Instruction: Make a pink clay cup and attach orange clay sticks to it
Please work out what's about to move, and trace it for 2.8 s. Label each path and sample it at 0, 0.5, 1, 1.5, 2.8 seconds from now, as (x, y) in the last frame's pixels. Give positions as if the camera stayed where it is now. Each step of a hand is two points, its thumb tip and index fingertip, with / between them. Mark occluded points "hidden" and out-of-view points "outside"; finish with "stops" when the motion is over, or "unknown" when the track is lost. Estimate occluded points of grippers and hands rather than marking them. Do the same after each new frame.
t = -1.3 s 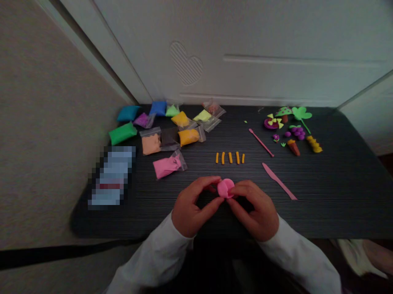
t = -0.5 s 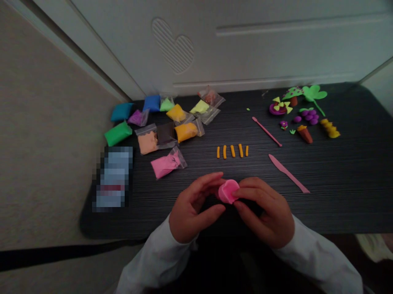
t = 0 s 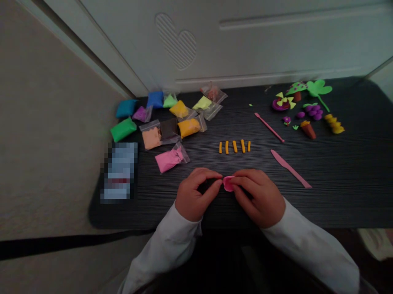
pink clay cup: (229, 183) (231, 186) (230, 185) (229, 186) (238, 187)
left hand: (221, 184)/(223, 180) (229, 183)/(227, 182) (229, 182)/(227, 182) (225, 183)/(227, 178) (230, 181)/(237, 176)
right hand: (237, 190)/(229, 183) (242, 187)/(237, 180) (244, 192)/(233, 187) (249, 189)/(238, 187) (261, 187)/(255, 165)

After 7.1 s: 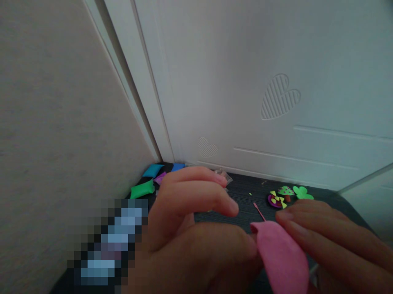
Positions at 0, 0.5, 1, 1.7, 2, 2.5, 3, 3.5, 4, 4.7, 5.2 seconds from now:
pink clay cup: (281, 257) (291, 224) (267, 203) (274, 202) (284, 211) (298, 228) (287, 214) (279, 207) (253, 181) (261, 188) (267, 185)

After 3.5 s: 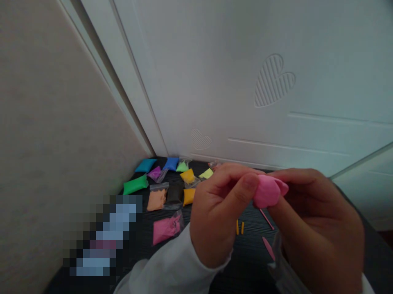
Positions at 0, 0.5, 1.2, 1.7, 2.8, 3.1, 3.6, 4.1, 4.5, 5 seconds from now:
pink clay cup: (269, 191) (244, 168) (251, 174) (256, 170) (262, 168) (272, 179) (272, 181) (261, 194) (247, 188) (249, 188)
left hand: (251, 177)/(267, 176) (230, 155)/(240, 164) (234, 160)/(252, 164) (241, 163)/(256, 161) (257, 177)/(250, 157) (271, 195)/(256, 166) (283, 202)/(264, 163) (244, 198)/(253, 178) (231, 190)/(242, 177) (235, 189)/(241, 174)
right hand: (257, 193)/(268, 181) (273, 193)/(275, 170) (246, 197)/(242, 187) (262, 199)/(255, 180) (272, 198)/(284, 178) (278, 197)/(286, 180) (280, 203)/(287, 181) (271, 216)/(275, 187) (263, 210)/(262, 183) (261, 209)/(261, 182)

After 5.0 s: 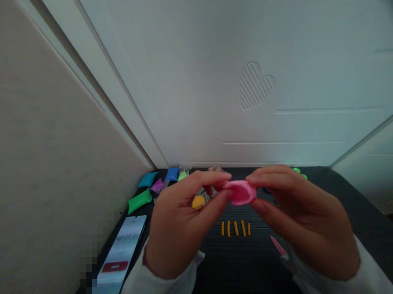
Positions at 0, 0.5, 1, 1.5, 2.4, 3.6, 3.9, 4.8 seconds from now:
pink clay cup: (240, 192) (239, 190) (234, 196) (236, 195) (229, 189) (238, 200) (236, 188) (233, 185)
left hand: (229, 195)/(232, 180) (234, 192)/(235, 178) (237, 195)/(237, 188) (238, 194)/(234, 188) (229, 178)/(228, 170) (243, 198)/(236, 184) (236, 187)/(231, 174) (230, 185)/(235, 176)
right hand: (254, 210)/(248, 186) (253, 198)/(245, 181) (247, 203)/(235, 186) (250, 205)/(238, 184) (244, 212)/(234, 173) (247, 217)/(230, 181) (246, 211)/(239, 166) (248, 195)/(235, 176)

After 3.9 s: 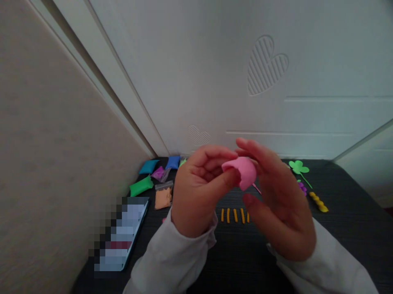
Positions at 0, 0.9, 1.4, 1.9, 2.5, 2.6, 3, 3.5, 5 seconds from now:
pink clay cup: (242, 172) (238, 170) (251, 157) (251, 156) (257, 152) (258, 153) (260, 154) (261, 154) (244, 176)
left hand: (241, 172)/(237, 158) (235, 171)/(240, 161) (252, 178)/(239, 135) (246, 172)/(236, 144) (241, 170)/(243, 157) (239, 173)/(243, 157) (238, 177)/(256, 159) (238, 170)/(244, 156) (243, 196)/(248, 187)
right hand: (251, 196)/(248, 146) (253, 181)/(241, 161) (260, 173)/(257, 150) (261, 171)/(258, 152) (269, 169)/(271, 149) (271, 171)/(274, 150) (270, 171)/(277, 151) (271, 170)/(275, 152) (258, 175)/(257, 166)

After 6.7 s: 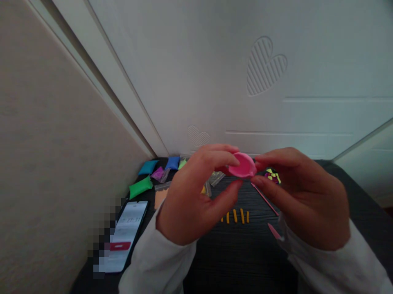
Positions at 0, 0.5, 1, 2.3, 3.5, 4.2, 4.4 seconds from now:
left hand: (237, 187)/(249, 166) (241, 190)/(252, 178) (246, 192)/(250, 183) (237, 184)/(246, 175) stops
right hand: (254, 182)/(254, 161) (252, 187)/(250, 173) (252, 188)/(255, 169) (253, 185)/(251, 157) (253, 185)/(250, 158) (249, 188)/(249, 158) (250, 189)/(256, 153)

